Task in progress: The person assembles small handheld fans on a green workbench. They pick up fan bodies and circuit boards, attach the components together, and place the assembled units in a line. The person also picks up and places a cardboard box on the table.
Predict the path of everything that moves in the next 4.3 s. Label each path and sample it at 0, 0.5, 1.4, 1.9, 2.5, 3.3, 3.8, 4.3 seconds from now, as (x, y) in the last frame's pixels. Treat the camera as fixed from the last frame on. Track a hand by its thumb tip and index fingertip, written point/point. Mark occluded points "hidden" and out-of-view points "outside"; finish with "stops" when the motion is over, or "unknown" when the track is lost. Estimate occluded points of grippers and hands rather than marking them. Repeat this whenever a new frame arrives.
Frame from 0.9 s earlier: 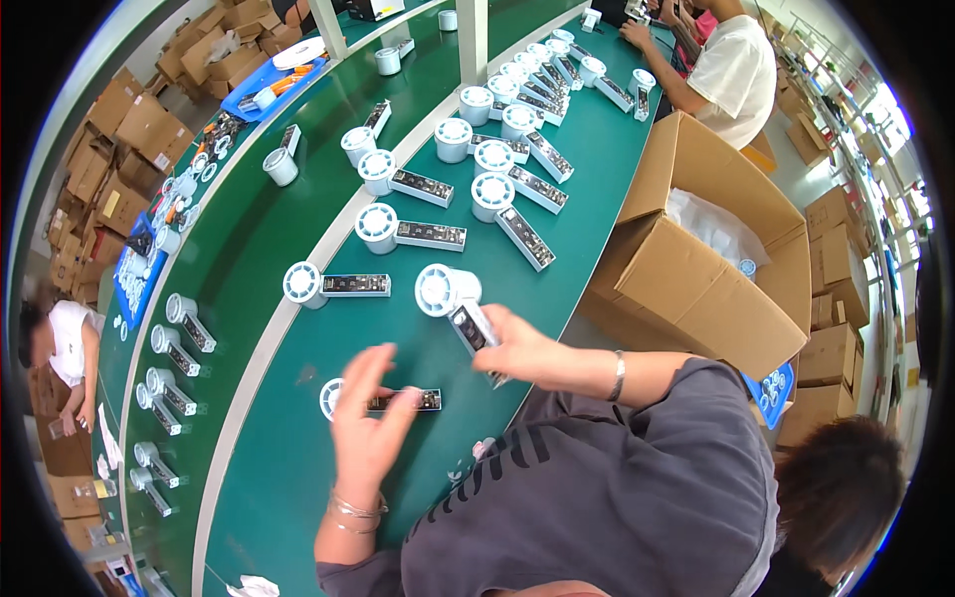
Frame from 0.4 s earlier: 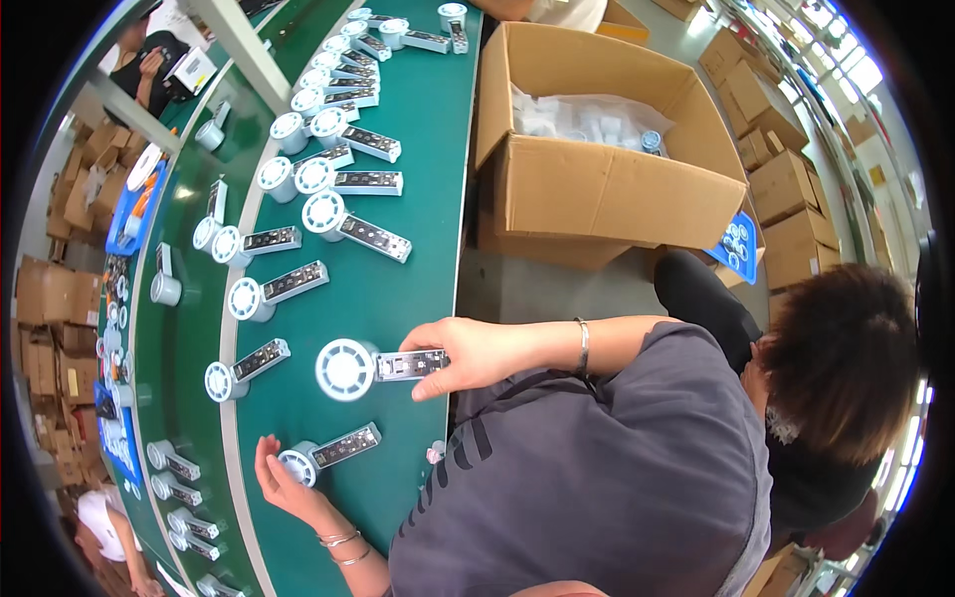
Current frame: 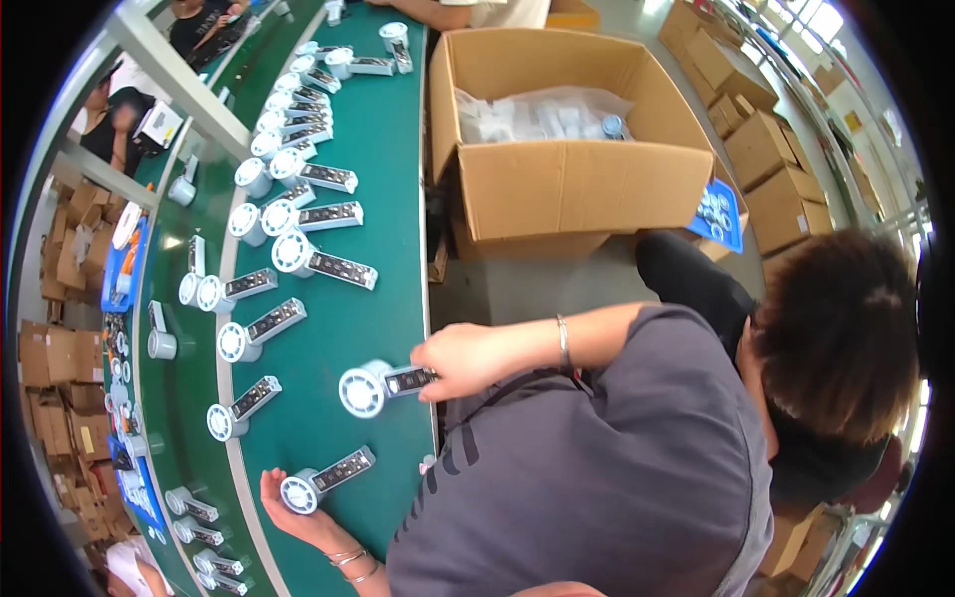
light blue handheld fan with exposed circuit board: (388, 385) (388, 375) (308, 385) (145, 515) (177, 487) (178, 476) (182, 487) (182, 487)
light blue handheld fan with exposed circuit board: (240, 410) (240, 410) (240, 410) (240, 410) (240, 410) (240, 410) (238, 407) (268, 552)
light blue handheld fan with exposed circuit board: (160, 334) (160, 334) (160, 334) (160, 334) (160, 334) (160, 334) (172, 360) (165, 401)
left hand: (266, 496)/(265, 472) (275, 483)/(278, 462) (271, 479)/(276, 459) (268, 474)/(275, 454) (241, 513)/(236, 489) (251, 463)/(238, 459) (255, 400)/(222, 401) (274, 554)/(248, 535)
right hand: (427, 398)/(430, 375) (434, 381)/(427, 356) (367, 388)/(362, 368) (210, 529)/(171, 476) (189, 481)/(213, 486) (186, 489)/(198, 475) (149, 356)/(146, 353) (169, 390)/(164, 386)

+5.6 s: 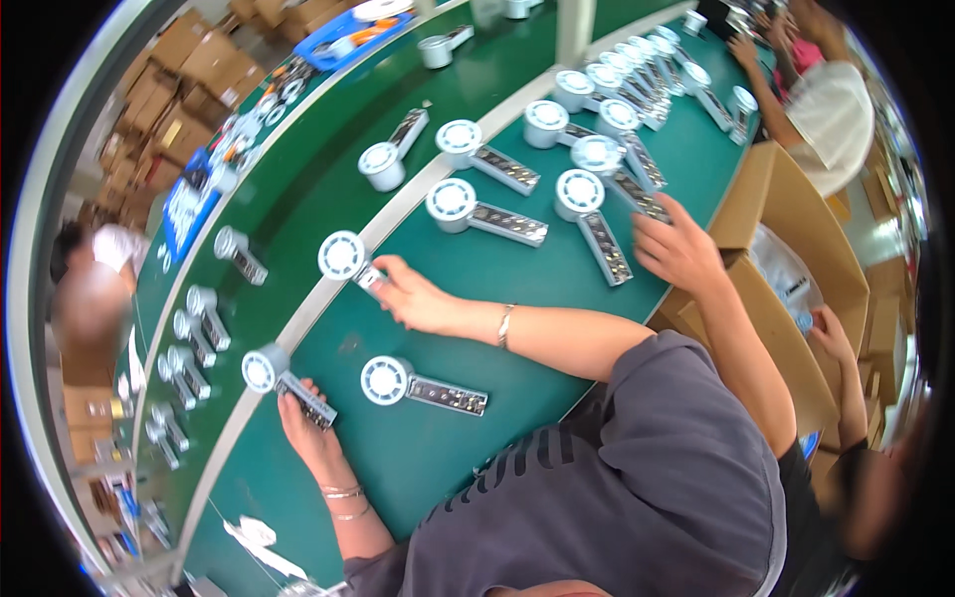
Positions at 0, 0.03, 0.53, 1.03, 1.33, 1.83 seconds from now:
light blue handheld fan with exposed circuit board: (284, 382) (283, 384) (273, 393) (267, 397) stops
light blue handheld fan with exposed circuit board: (358, 267) (355, 271) (347, 290) stops

